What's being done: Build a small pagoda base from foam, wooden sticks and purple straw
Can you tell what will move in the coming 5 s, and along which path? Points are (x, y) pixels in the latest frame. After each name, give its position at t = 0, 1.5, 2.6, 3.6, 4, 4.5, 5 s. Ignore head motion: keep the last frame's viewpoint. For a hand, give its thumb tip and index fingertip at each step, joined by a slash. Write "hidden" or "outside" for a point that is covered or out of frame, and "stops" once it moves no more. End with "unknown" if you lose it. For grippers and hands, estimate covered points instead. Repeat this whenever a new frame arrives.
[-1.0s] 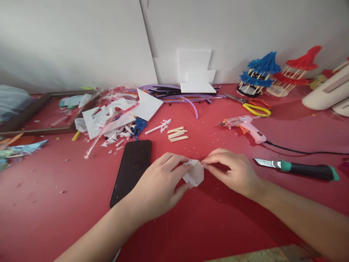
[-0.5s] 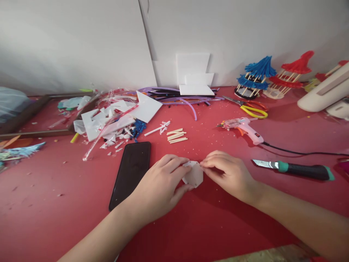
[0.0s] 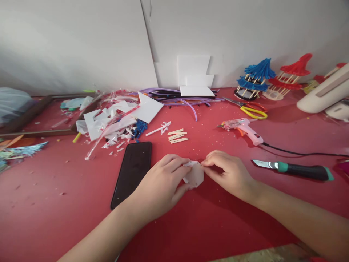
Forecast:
short wooden stick stub: (201, 165) (194, 162) (202, 171) (199, 171) (199, 173) stops
right hand: (206, 167)/(205, 170) (205, 165)/(195, 163) (208, 170)/(203, 171) (204, 172)/(202, 175) (203, 173)/(203, 176) (203, 173)/(205, 178) (204, 173)/(206, 179)

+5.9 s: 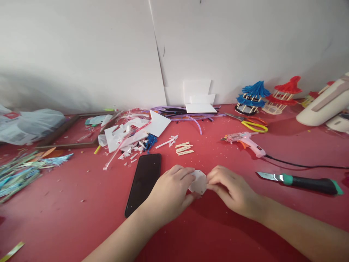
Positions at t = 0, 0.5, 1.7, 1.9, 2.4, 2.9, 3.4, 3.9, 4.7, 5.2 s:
white octagonal foam base: (198, 182) (198, 183) (197, 185) (195, 182) (189, 174) (194, 182) (194, 182) (193, 180) (188, 171) (190, 174)
short wooden stick stub: (212, 124) (218, 60) (179, 122) stops
wooden stick: hidden hidden (181, 145) (184, 138) (212, 159) (209, 165) (207, 172) (207, 176) (199, 170) (199, 171)
left hand: (196, 194)/(199, 179) (198, 195)/(198, 177) (192, 188)/(202, 173) (191, 184)/(195, 166) (190, 175)/(187, 170) (197, 184)/(201, 179) (194, 186)/(201, 178) (195, 185)/(200, 185) (187, 177)/(193, 167) (187, 179)/(196, 165)
right hand: (213, 183)/(213, 188) (231, 72)/(234, 72) (184, 144)/(182, 148) (185, 140)/(183, 141) (209, 163)/(206, 160) (207, 173)/(211, 166) (207, 176)/(207, 177) (208, 178)/(207, 181) (202, 176)/(202, 175) (202, 177)/(204, 180)

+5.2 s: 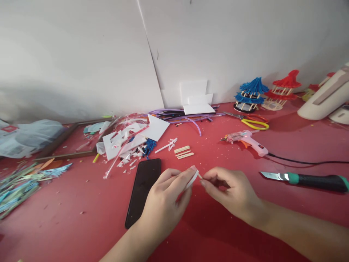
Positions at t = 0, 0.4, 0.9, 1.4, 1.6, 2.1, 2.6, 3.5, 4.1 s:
white octagonal foam base: (191, 180) (193, 180) (186, 181) (184, 176) (184, 173) (186, 176) stops
pink hot glue gun: (247, 140) (247, 140) (247, 140) (247, 140) (245, 138) (256, 124) (250, 138) (234, 180) (234, 179)
wooden stick: (200, 177) (201, 179) (196, 172) (209, 168) (212, 171) (212, 171) hidden hidden hidden
left hand: (189, 184)/(197, 170) (188, 186)/(200, 170) (188, 176)/(192, 177) (184, 171)/(186, 166) (184, 169)/(185, 164) (187, 173)/(188, 167) (188, 175)/(190, 170) (186, 176)/(189, 169) (186, 177)/(190, 172)
right hand: (204, 182)/(206, 185) (202, 182)/(204, 189) (212, 173)/(207, 161) (212, 164)/(221, 166) (243, 144)/(251, 144) (257, 137)/(262, 135) unknown

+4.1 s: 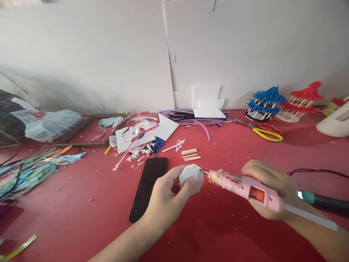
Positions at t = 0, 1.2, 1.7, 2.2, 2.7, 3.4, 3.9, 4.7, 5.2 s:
left hand: (193, 178)/(196, 174) (195, 177)/(197, 172) (193, 177)/(194, 173) (195, 176)/(195, 172) (195, 177)/(196, 173) (194, 178)/(195, 174) (194, 178)/(194, 172) (191, 173)/(189, 169) (192, 174)/(189, 170)
right hand: (248, 184)/(247, 186) (249, 181)/(246, 183) (248, 185)/(241, 180) (246, 186)/(239, 174) (250, 184)/(247, 186) (250, 185)/(247, 184) (246, 183)/(241, 173) (251, 184)/(248, 185) (251, 184)/(253, 189)

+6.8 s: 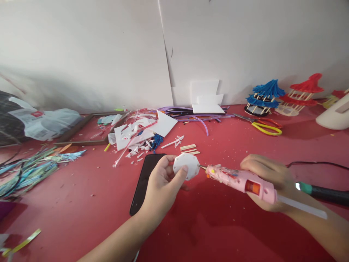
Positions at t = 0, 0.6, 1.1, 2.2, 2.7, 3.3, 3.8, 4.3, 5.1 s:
white octagonal foam base: (187, 167) (187, 167) (185, 166) (188, 169) (185, 168) (192, 173) (193, 175) (195, 177) (196, 180)
pink hot glue gun: (240, 181) (239, 179) (241, 184) (241, 182) (234, 154) (242, 155) stops
wooden stick: hidden hidden hidden hidden (217, 171) (213, 177) (225, 181) (219, 185) (216, 188)
left hand: (187, 165)/(182, 165) (188, 167)/(181, 167) (186, 164)/(175, 159) (191, 169)/(181, 161) (189, 168)/(184, 162) (197, 173)/(192, 171) (199, 174)/(194, 172) (201, 177)/(195, 174) (203, 182)/(199, 175)
right hand: (248, 178)/(245, 180) (246, 177)/(246, 179) (245, 181)/(238, 170) (247, 179)/(246, 179) (249, 159)/(241, 151) (221, 179)/(210, 175) (229, 181)/(224, 181) (224, 186)/(217, 183) (220, 190)/(215, 189)

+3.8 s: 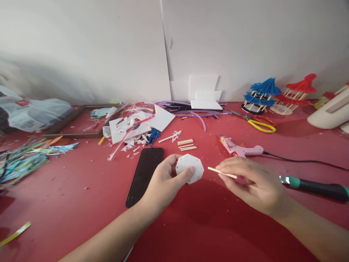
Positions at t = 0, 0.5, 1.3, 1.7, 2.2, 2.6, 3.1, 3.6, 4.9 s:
wooden stick: (222, 172) (216, 176) (213, 179) (208, 175) (202, 165) (193, 152) (197, 156) (199, 157) (206, 172)
wooden stick: hidden hidden hidden hidden (182, 144) (209, 146) (210, 163) (207, 166) (207, 187)
left hand: (195, 167)/(191, 166) (197, 170)/(191, 168) (199, 175)/(196, 169) (195, 172)/(190, 170) (196, 169)/(189, 169) (191, 162)/(188, 160) (193, 165)/(189, 164) (194, 165)/(189, 164) (196, 168)/(194, 166)
right hand: (224, 174)/(219, 174) (220, 179)/(213, 176) (216, 182)/(211, 181) (211, 156)/(206, 152) (187, 150)/(184, 152) (211, 148)/(209, 146) (214, 166)/(214, 162) (213, 170)/(211, 165) (196, 149)/(193, 148)

